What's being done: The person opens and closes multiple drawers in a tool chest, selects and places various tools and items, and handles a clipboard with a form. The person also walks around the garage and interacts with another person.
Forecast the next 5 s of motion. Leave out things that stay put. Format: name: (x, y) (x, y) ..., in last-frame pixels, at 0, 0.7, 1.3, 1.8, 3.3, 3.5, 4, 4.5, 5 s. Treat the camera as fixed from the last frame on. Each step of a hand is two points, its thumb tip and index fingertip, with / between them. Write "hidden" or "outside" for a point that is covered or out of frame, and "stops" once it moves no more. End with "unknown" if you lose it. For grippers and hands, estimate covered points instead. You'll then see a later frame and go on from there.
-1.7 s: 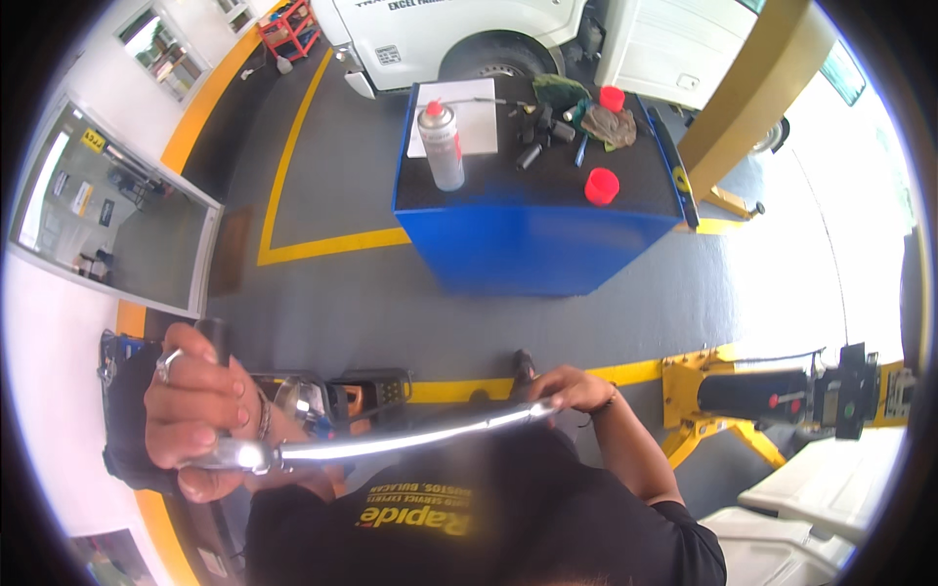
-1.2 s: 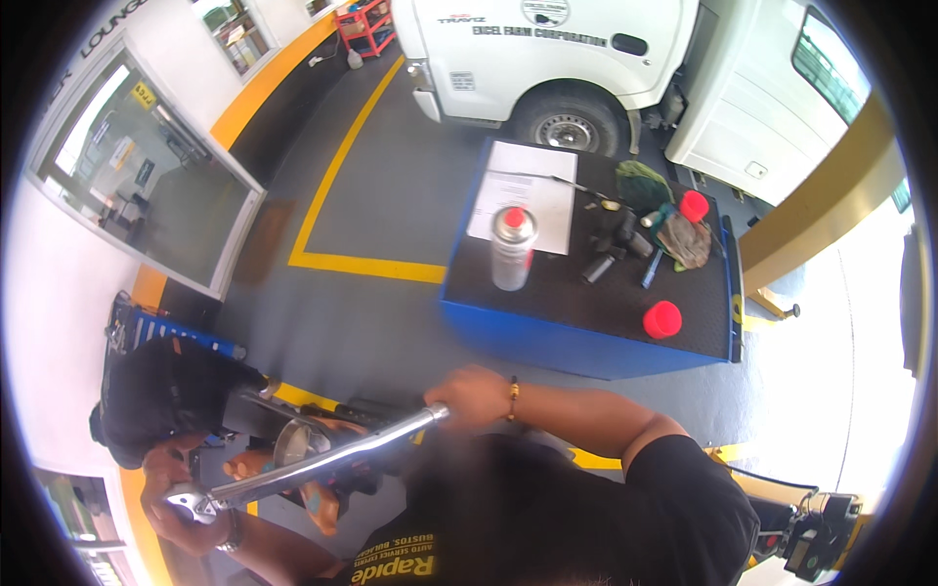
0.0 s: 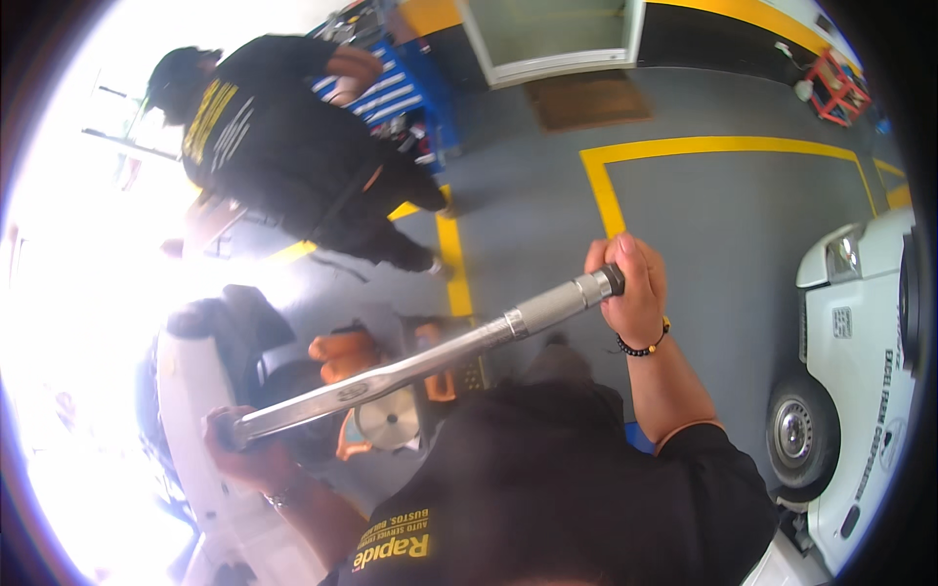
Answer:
chrome torque wrench: (432, 360) (657, 283) (831, 331) (859, 394) (864, 366) (853, 414) (875, 437) (854, 391) (860, 397)
left hand: (209, 420)/(215, 409) (523, 153)/(530, 164) (745, 213)/(742, 221) (843, 254)/(842, 267) (863, 243)/(861, 253) (858, 310)/(853, 322) unknown
right hand: (631, 240)/(618, 282) (751, 372)/(732, 378) unknown

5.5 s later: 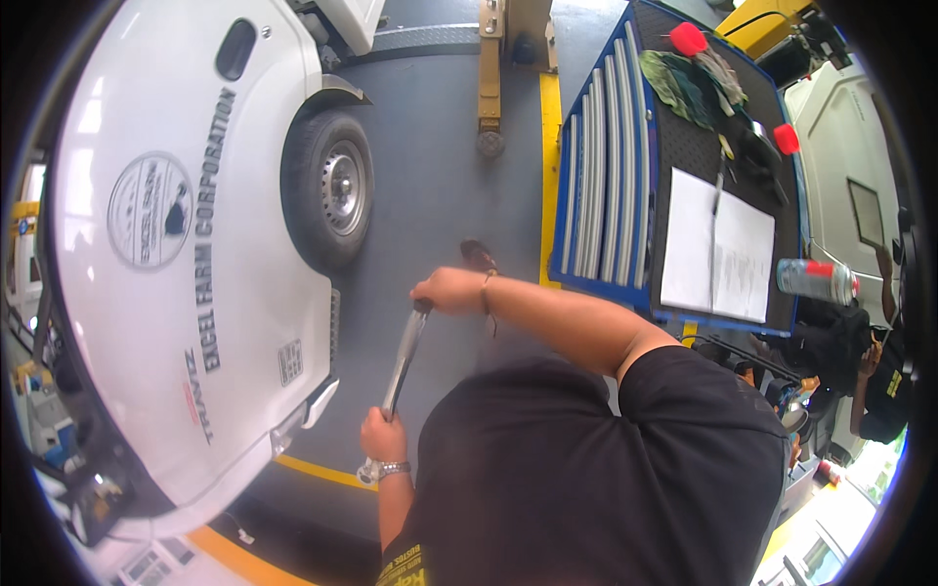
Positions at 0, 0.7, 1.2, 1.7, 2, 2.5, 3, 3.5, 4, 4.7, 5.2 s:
chrome torque wrench: (397, 381) (393, 336) (400, 292) (403, 325) (386, 334) (363, 330) (374, 332) (342, 331) (343, 331) (329, 336) (345, 339)
blue tool chest drawer with silver handle: (611, 183) (611, 183) (611, 183) (611, 183) (625, 170) (587, 155) (604, 160) (542, 139) (514, 123) stops
black-handled pliers: hidden hidden hidden hidden hidden hidden hidden (493, 30) (493, 30) (493, 30) (513, 50)
left hand: (394, 407)/(387, 420) (387, 360)/(378, 366) (395, 336)/(386, 346) (398, 350)/(389, 360) (381, 375)/(374, 385) (368, 371)/(361, 380) (370, 374)/(362, 385) (349, 367)/(349, 359) (342, 371)/(340, 372) (342, 375)/(338, 378) (342, 377)/(337, 381)
right hand: (413, 293)/(426, 303) (448, 245)/(449, 252) (429, 198)/(439, 216) (562, 214)/(565, 209) (609, 227)/(609, 218) (560, 207)/(560, 206) (595, 224)/(591, 224) (464, 201)/(470, 204) (522, 165)/(524, 155) (576, 132)/(577, 129) (498, 116)/(498, 112)

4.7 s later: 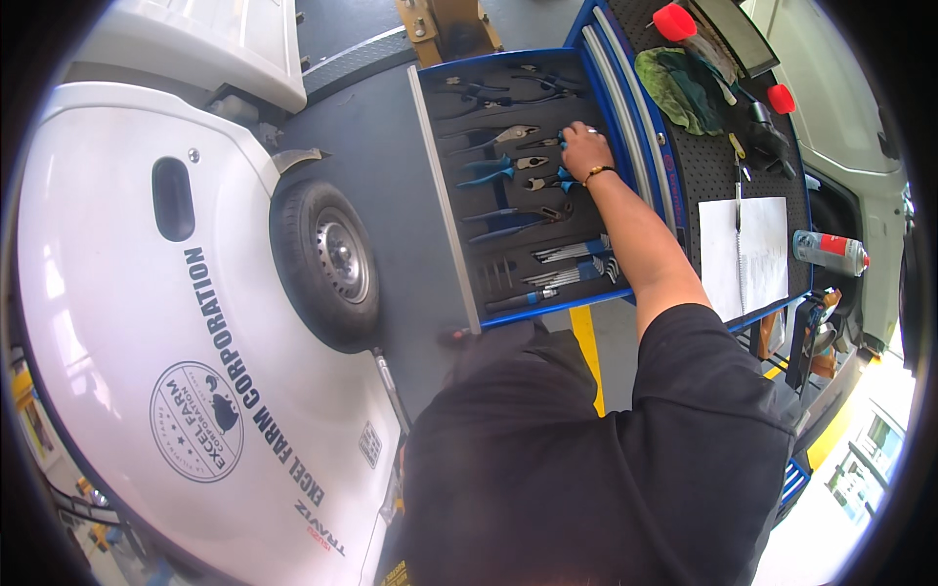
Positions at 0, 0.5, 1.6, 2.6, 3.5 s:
chrome torque wrench: (396, 410) (412, 407) (421, 381) (419, 404) (435, 414)
black-handled pliers: (497, 138) (518, 129) (241, 565) (298, 487) (311, 509)
left hand: (423, 441)/(420, 443) (424, 442)/(420, 446) (428, 409)/(420, 419) (426, 433)/(417, 453) (449, 450)/(442, 458)
right hand: (569, 144)/(568, 139) (481, 148)/(478, 141) (488, 293)/(464, 259) (481, 333)/(502, 315) (470, 338)/(475, 321)

